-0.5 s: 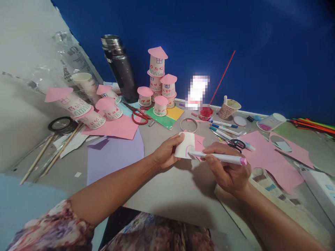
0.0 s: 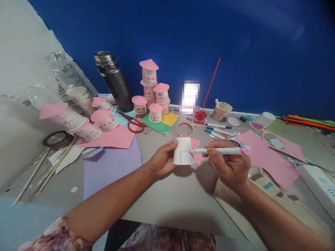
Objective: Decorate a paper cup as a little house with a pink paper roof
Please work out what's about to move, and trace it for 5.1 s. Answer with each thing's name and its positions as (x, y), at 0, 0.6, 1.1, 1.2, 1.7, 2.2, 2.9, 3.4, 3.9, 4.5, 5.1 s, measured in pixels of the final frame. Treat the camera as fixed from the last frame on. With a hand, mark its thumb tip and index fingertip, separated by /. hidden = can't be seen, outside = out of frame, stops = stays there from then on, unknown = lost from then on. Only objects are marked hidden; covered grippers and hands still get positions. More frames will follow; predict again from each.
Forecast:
white marker with pink end: (218, 151) (217, 152) (215, 155) (216, 155) (217, 153) (215, 157) (211, 158) (210, 162) (213, 157) stops
right hand: (207, 148)/(204, 152) (207, 150)/(203, 155) (206, 153)/(202, 159) (206, 152)/(203, 156) (207, 151)/(204, 157) (205, 155)/(202, 161) (200, 157)/(197, 161) (198, 161)/(194, 165) (202, 155)/(198, 161) (205, 153)/(201, 161) (203, 153)/(201, 158)

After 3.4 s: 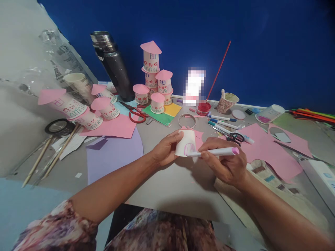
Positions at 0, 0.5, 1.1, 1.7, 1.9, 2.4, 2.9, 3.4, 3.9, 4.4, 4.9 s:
white paper cup with pink drawings: (186, 144) (186, 144) (185, 145) (184, 141) (184, 141) (183, 140) (183, 142) (183, 142) (183, 143) (183, 143) (182, 137)
white marker with pink end: (214, 153) (217, 147) (219, 146) (219, 145) (217, 147) (218, 146) (218, 143) (214, 147) (218, 143) (218, 143) (229, 121)
left hand: (186, 132)/(192, 131) (187, 132)/(193, 131) (187, 133)/(193, 131) (182, 129)/(190, 131) (181, 129)/(190, 130) (181, 128)/(191, 130) (182, 129)/(190, 131) (183, 129)/(189, 131) (183, 130)/(188, 132) (184, 130)/(190, 133) (179, 124)/(186, 122)
right hand: (201, 151)/(197, 155) (206, 145)/(202, 151) (208, 144)/(204, 151) (207, 143)/(204, 148) (206, 145)/(203, 152) (208, 144)/(204, 150) (209, 141)/(204, 148) (205, 146)/(199, 150) (208, 141)/(203, 146) (208, 139)/(205, 148) (227, 113)/(220, 121)

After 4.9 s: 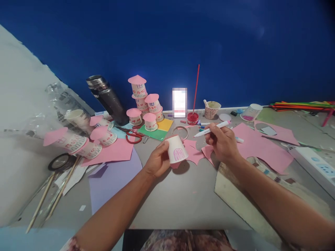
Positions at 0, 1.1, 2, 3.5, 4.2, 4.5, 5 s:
white paper cup with pink drawings: (177, 149) (172, 145) (175, 147) (174, 146) (175, 147) (175, 148) (176, 158)
white marker with pink end: (211, 129) (211, 126) (208, 131) (246, 120) (223, 116) (208, 129) (206, 145)
left hand: (170, 139)/(177, 136) (173, 143)/(171, 134) (179, 152)/(178, 137) (222, 156)/(222, 156) (177, 156)/(173, 138) (176, 148)/(175, 138) (171, 150)/(180, 147)
right hand: (207, 123)/(206, 130) (205, 121)/(210, 129) (202, 127)/(205, 131) (245, 110)/(245, 119) (218, 106)/(223, 114) (211, 116)/(212, 127) (199, 145)/(197, 146)

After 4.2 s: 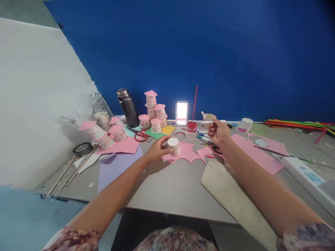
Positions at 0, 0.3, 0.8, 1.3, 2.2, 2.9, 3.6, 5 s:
white paper cup with pink drawings: (174, 146) (174, 146) (173, 154) stops
white marker with pink end: (214, 122) (199, 128) (195, 139) (196, 137) (189, 140) stops
left hand: (174, 150)/(172, 138) (173, 142)/(174, 137) (169, 143)/(177, 143) (170, 143)/(178, 146) (171, 143)/(180, 146) (170, 143)/(178, 145) (170, 144)/(179, 145) (167, 144)/(178, 143)
right hand: (209, 114)/(214, 120) (200, 118)/(203, 128) (190, 138)/(189, 140) (192, 140)/(189, 137) (186, 142)/(180, 138) (185, 144)/(177, 139) (186, 142)/(180, 138) (186, 142)/(181, 139)

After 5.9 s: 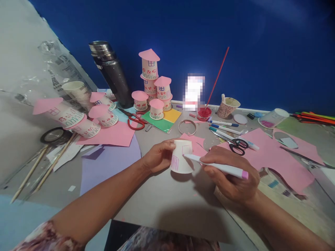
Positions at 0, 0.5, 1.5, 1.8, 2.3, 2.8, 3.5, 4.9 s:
white paper cup with pink drawings: (182, 157) (181, 156) (183, 158) (182, 158) (183, 158) (182, 158) (182, 144) (197, 173)
white marker with pink end: (216, 165) (222, 161) (221, 161) (226, 158) (221, 161) (220, 163) (211, 143) (217, 149)
left hand: (177, 146)/(190, 143) (175, 145)/(189, 142) (177, 147)/(190, 145) (177, 147)/(191, 145) (178, 148)/(191, 145) (178, 147)/(190, 145) (174, 138)/(179, 131) (183, 186)/(208, 150)
right hand: (207, 165)/(201, 162) (211, 158)/(204, 157) (210, 157)/(205, 158) (214, 156)/(209, 156) (210, 158)/(205, 160) (209, 160)/(205, 164) (204, 146)/(202, 141) (205, 155)/(203, 151)

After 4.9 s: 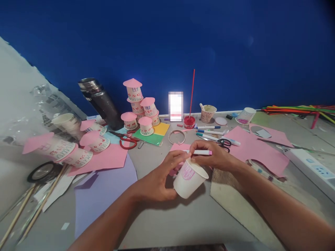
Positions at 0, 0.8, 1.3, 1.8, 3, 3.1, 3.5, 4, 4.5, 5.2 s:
white paper cup with pink drawings: (189, 178) (174, 150) stops
white marker with pink end: (202, 152) (204, 153) (201, 156) (200, 158) (203, 155) (204, 154) (205, 154) (205, 158) stops
left hand: (179, 194)/(193, 155) (178, 162)/(170, 138) (179, 165)/(171, 140) stops
right hand: (193, 160)/(191, 157) (199, 153)/(197, 156) (196, 154)/(194, 158) (196, 157)/(195, 160) (198, 153)/(197, 158) (199, 153)/(197, 157) (199, 153)/(198, 156) (199, 157)/(198, 162) (196, 161)/(194, 165) (197, 159)/(197, 163)

